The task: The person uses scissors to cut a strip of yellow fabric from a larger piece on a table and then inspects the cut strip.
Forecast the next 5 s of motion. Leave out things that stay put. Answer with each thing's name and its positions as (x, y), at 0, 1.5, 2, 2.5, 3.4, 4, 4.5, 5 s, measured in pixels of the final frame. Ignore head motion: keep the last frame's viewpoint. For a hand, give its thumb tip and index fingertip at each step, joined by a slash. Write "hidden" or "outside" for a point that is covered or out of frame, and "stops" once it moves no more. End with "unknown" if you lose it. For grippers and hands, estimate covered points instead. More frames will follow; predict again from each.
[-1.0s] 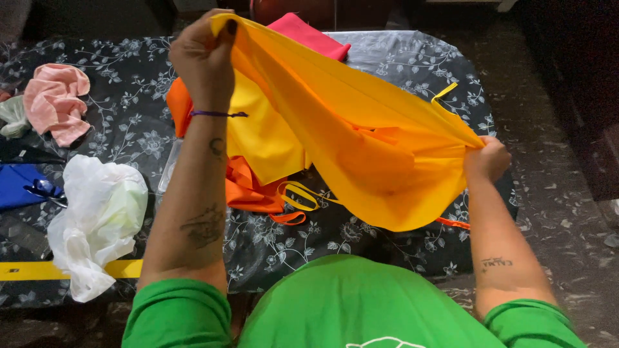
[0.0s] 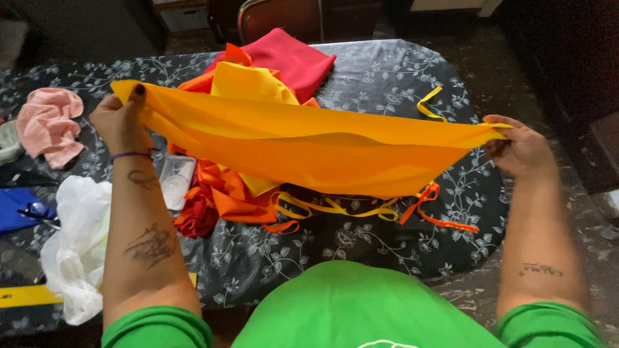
yellow fabric piece: (314, 143) (334, 130) (339, 158) (343, 160) (309, 166) (358, 133) (342, 167) (351, 132)
left hand: (144, 87)/(137, 87) (309, 90)/(296, 77) (348, 134)/(339, 107) (350, 109)/(354, 80) (332, 103)/(322, 79) (264, 71)/(252, 57) (355, 107)/(357, 78) (271, 105)/(306, 78)
right hand: (498, 126)/(486, 118) (377, 97)/(375, 99) (347, 130)/(340, 123) (351, 136)/(365, 99) (340, 194)/(359, 144) (563, 72)/(579, 47) (392, 154)/(376, 108) (347, 144)/(348, 129)

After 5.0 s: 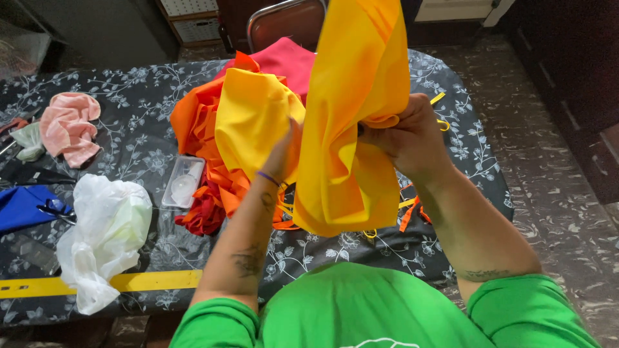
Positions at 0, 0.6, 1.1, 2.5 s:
yellow fabric piece: (350, 126) (354, 191) (334, 180) (380, 114)
left hand: (275, 99)/(309, 76) (291, 133)/(309, 116) (311, 151)/(321, 139) (281, 185)/(270, 171)
right hand: (344, 132)/(345, 117) (369, 126)/(381, 113) (382, 162)/(379, 155) (378, 138)/(393, 112)

